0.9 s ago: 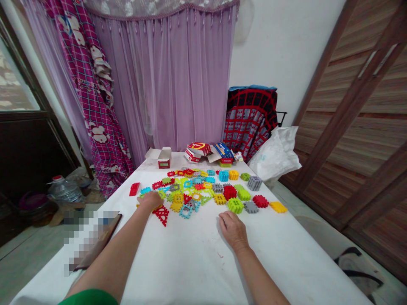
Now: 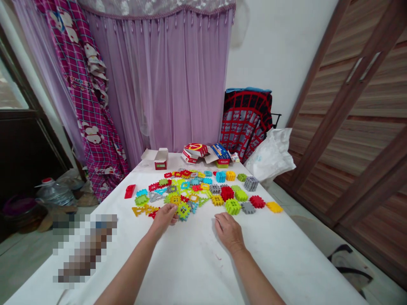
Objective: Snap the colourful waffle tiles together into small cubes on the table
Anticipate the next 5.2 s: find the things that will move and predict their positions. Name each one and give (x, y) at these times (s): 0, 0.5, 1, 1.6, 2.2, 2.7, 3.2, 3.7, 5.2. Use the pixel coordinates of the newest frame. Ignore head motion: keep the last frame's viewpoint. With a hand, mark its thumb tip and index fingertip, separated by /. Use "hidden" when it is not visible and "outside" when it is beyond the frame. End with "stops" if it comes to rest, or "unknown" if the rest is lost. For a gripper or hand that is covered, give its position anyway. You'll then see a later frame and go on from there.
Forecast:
lime green square tile with pale centre: (183, 211) (198, 217) (201, 215) (210, 210) (234, 202) stops
left hand: (179, 205)/(177, 210) (194, 211)/(192, 217) (199, 216)/(195, 214) (197, 215)/(195, 213) (194, 217)/(192, 215) stops
right hand: (219, 220)/(214, 219) (203, 226)/(205, 211) (204, 223)/(207, 212) (212, 219)/(218, 211) (235, 207)/(243, 205) (235, 207)/(242, 205) (234, 206)/(241, 205) (234, 206)/(241, 205) (242, 212)/(244, 208)

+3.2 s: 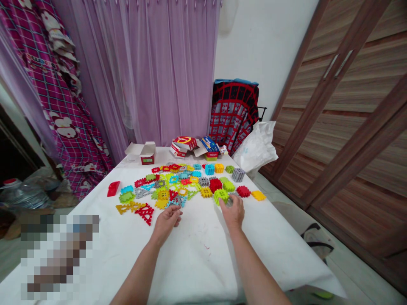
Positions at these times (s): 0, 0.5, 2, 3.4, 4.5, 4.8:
right hand: (222, 198)/(228, 196) (222, 198)/(228, 196) (229, 203)/(231, 199) (230, 205)/(224, 205) (226, 201)/(233, 197) (224, 204)/(231, 197)

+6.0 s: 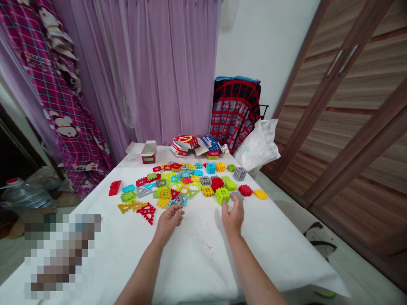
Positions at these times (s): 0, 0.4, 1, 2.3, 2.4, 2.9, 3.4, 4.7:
solid lime green waffle tile: (165, 193) (165, 193) hidden (182, 198) (188, 205) (191, 206) (219, 198) (231, 183)
light blue square frame tile: (175, 203) (170, 206) (165, 210) (160, 209) stops
left hand: (183, 210)/(183, 208) (177, 207)/(179, 203) (164, 208)/(165, 199) (174, 197)/(175, 201) (182, 201)/(183, 205) (186, 202)/(187, 208) (184, 202)/(186, 205) (182, 198)/(183, 202)
right hand: (226, 201)/(229, 195) (202, 207)/(198, 204) (201, 207)/(197, 206) (201, 207)/(199, 198) (198, 209)/(199, 198) (194, 214)/(197, 203) (218, 205)/(224, 199) (230, 185)/(236, 185)

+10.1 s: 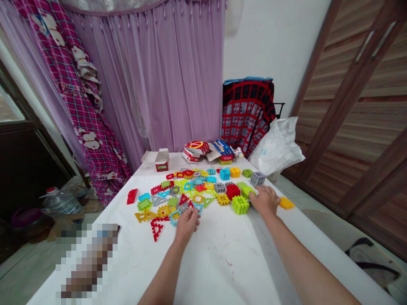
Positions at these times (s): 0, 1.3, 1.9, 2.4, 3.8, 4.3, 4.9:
lime green square frame tile: hidden hidden hidden hidden (207, 206) (216, 204) (242, 200)
left hand: (200, 210)/(198, 214) (183, 198)/(185, 200) (191, 200)/(187, 199) (182, 192)/(184, 195) (202, 204)/(201, 208) (200, 204)/(201, 208) (194, 220)/(199, 228)
right hand: (253, 192)/(255, 188) (214, 212)/(209, 211) (214, 212)/(208, 211) (214, 211)/(209, 209) (211, 213)/(211, 204) (219, 212)/(224, 203) (243, 205)/(249, 201)

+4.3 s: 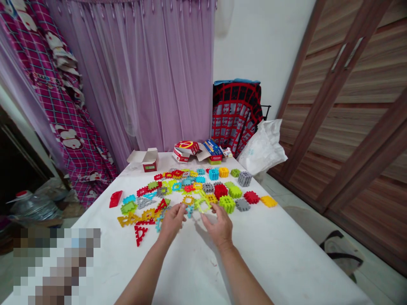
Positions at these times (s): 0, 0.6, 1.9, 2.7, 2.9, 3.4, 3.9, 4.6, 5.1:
lime green square frame tile: (203, 205) (228, 200) stops
left hand: (186, 205)/(188, 209) (179, 222)/(185, 229) (176, 218)/(182, 225) (177, 219)/(182, 226) (177, 218)/(182, 226) (178, 218)/(182, 225) (179, 232)/(180, 233) (177, 232)/(176, 235) (181, 229)/(181, 231)
right hand: (205, 213)/(210, 203) (229, 205)/(235, 201) (228, 205)/(234, 201) (228, 205)/(234, 200) (235, 205)/(237, 201) (223, 216)/(220, 214) (212, 228)/(210, 230) (213, 227)/(211, 230) (201, 222)/(199, 224)

